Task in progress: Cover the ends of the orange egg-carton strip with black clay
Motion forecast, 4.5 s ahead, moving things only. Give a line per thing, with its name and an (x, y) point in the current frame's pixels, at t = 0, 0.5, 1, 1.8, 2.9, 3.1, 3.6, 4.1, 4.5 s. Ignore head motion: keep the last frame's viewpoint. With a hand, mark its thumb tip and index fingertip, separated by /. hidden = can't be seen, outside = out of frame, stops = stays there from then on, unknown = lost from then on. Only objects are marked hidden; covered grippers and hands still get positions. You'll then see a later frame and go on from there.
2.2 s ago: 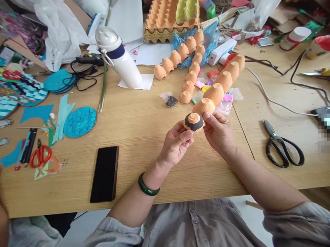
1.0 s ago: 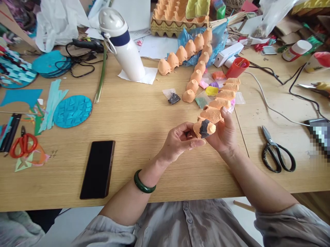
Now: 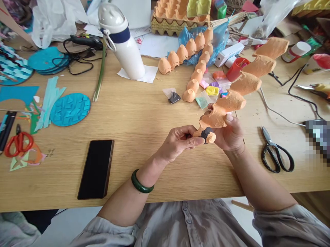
orange egg-carton strip with black clay tip: (233, 100) (233, 100) (238, 99) (244, 99) (247, 94) (244, 97) (241, 95) (234, 97) (234, 99)
left hand: (207, 140)/(194, 143) (206, 136)/(193, 143) (209, 144)/(199, 146) (209, 139)/(193, 146) (202, 131)/(191, 140) (201, 129)/(190, 138) (201, 131)/(194, 138) (200, 127)/(190, 138) (200, 128)/(190, 138)
right hand: (227, 111)/(212, 107) (225, 112)/(212, 107) (226, 115)/(210, 108) (217, 126)/(208, 111) (220, 119)/(209, 107) (213, 122)/(207, 108) (211, 120)/(206, 108) (206, 121)/(202, 110) (204, 122)/(200, 111)

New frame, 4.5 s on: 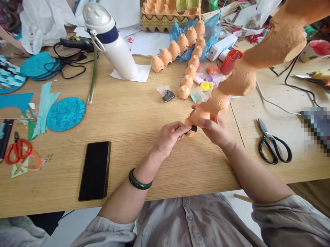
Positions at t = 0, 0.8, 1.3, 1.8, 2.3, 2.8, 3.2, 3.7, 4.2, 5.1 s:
orange egg-carton strip with black clay tip: (225, 93) (209, 98) (209, 96) (212, 95) (210, 96) (209, 94) (208, 95) (216, 93) (223, 92) (235, 89)
left hand: (194, 124)/(185, 135) (185, 119)/(184, 125) (190, 124)/(185, 128) (194, 127)/(184, 129) (190, 122)/(181, 131) (189, 124)/(185, 128) (189, 121)/(180, 129) (190, 122)/(185, 124) (195, 131)/(189, 122) (197, 126)/(187, 117)
right hand: (196, 118)/(193, 107) (207, 100)/(200, 107) (206, 101)/(200, 106) (206, 102)/(201, 110) (205, 102)/(200, 109) (207, 101)/(201, 105) (206, 104)/(197, 110) (208, 102)/(201, 110) (211, 101)/(202, 109) (207, 108)/(204, 106)

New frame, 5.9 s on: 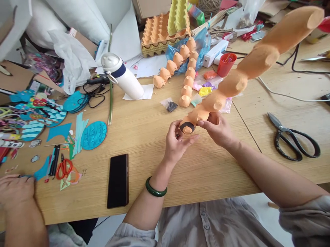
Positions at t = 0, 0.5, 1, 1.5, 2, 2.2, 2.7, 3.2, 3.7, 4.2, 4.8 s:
orange egg-carton strip with black clay tip: (222, 95) (223, 93) (218, 96) (214, 97) (213, 95) (216, 92) (215, 92) (207, 100) (203, 102) (207, 98) (208, 100)
left hand: (201, 135)/(185, 125) (190, 132)/(186, 131) (191, 131)/(185, 136) (193, 131)/(184, 137) (187, 125)/(186, 135) (191, 130)/(191, 136) (190, 128)/(190, 140) (188, 127)/(188, 133) (188, 131)/(190, 135) (192, 134)/(189, 135) (190, 133)/(185, 135)
right hand: (196, 122)/(197, 114) (201, 127)/(195, 111) (199, 128)/(195, 116) (197, 129)/(193, 118) (199, 124)/(196, 116) (205, 122)/(199, 114) (205, 122)/(198, 116) (202, 109)/(196, 112) (200, 109)/(195, 115) (201, 112)/(194, 117) (201, 113)/(193, 120)

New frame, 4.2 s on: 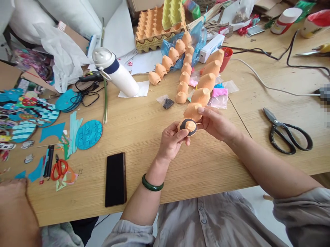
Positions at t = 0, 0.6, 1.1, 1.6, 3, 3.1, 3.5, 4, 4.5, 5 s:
orange egg-carton strip with black clay tip: (203, 93) (203, 94) (204, 93) (205, 94) (206, 96) (204, 96) (211, 88) (199, 89) (181, 101) (180, 99)
left hand: (188, 129)/(186, 130) (186, 128)/(181, 130) (188, 131)/(182, 131) (192, 130)/(185, 127) (186, 126)/(183, 123) (186, 127)/(183, 123) (185, 129)/(188, 127) (183, 121)/(184, 126) (156, 115)/(173, 113) (161, 114)/(184, 112)
right hand: (197, 107)/(190, 112) (197, 107)/(189, 115) (197, 108)/(190, 114) (198, 103)/(190, 111) (199, 101)/(192, 107) (200, 102)/(191, 107) (203, 105)/(195, 105) (193, 114)/(191, 112) (185, 123)/(189, 110) (181, 134)/(175, 131)

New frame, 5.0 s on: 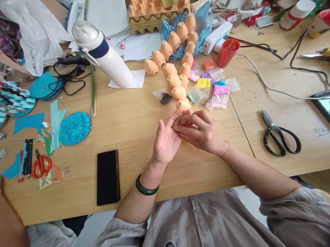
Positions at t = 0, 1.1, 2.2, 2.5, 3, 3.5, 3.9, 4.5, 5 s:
orange egg-carton strip with black clay tip: (178, 93) (178, 93) (178, 93) (178, 93) (178, 93) (178, 93) (178, 93) (179, 95) (185, 106)
left hand: (160, 113)/(185, 110) (189, 124)/(188, 129) (186, 123)/(186, 132) (185, 122)/(184, 134) (185, 123)/(184, 132) (183, 123)/(181, 133) (175, 120)/(173, 121) (188, 130)/(189, 130) (194, 129)/(190, 137)
right hand: (179, 133)/(174, 130) (186, 126)/(181, 124) (185, 126)/(185, 125) (184, 127)/(184, 127) (185, 127)/(185, 126) (184, 128)/(184, 128) (194, 112)/(195, 117) (193, 108)/(195, 114) (197, 105)/(198, 111)

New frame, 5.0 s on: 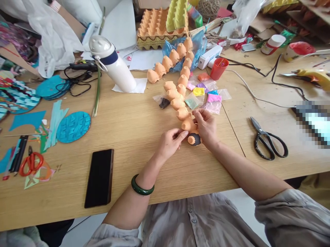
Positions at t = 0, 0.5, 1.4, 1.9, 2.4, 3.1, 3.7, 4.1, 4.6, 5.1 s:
orange egg-carton strip with black clay tip: (181, 110) (187, 103) (147, 104) (145, 106) (141, 107) (140, 117) (142, 125) (143, 126) (142, 126) (137, 126)
left hand: (188, 131)/(185, 139) (190, 128)/(187, 133) (169, 115)/(167, 120) (166, 112)/(166, 121) (171, 115)/(165, 120) (174, 117)/(171, 121) (178, 120)/(175, 123) (178, 121)/(175, 121) (178, 121)/(175, 121) (174, 119)/(171, 120)
right hand: (191, 109)/(193, 114) (198, 103)/(199, 110) (184, 117)/(184, 118) (181, 123)/(178, 121) (178, 128)/(176, 127) (181, 125)/(177, 122) (183, 122)/(179, 119) (183, 123)/(180, 119) (182, 124)/(180, 123) (185, 126)/(174, 123)

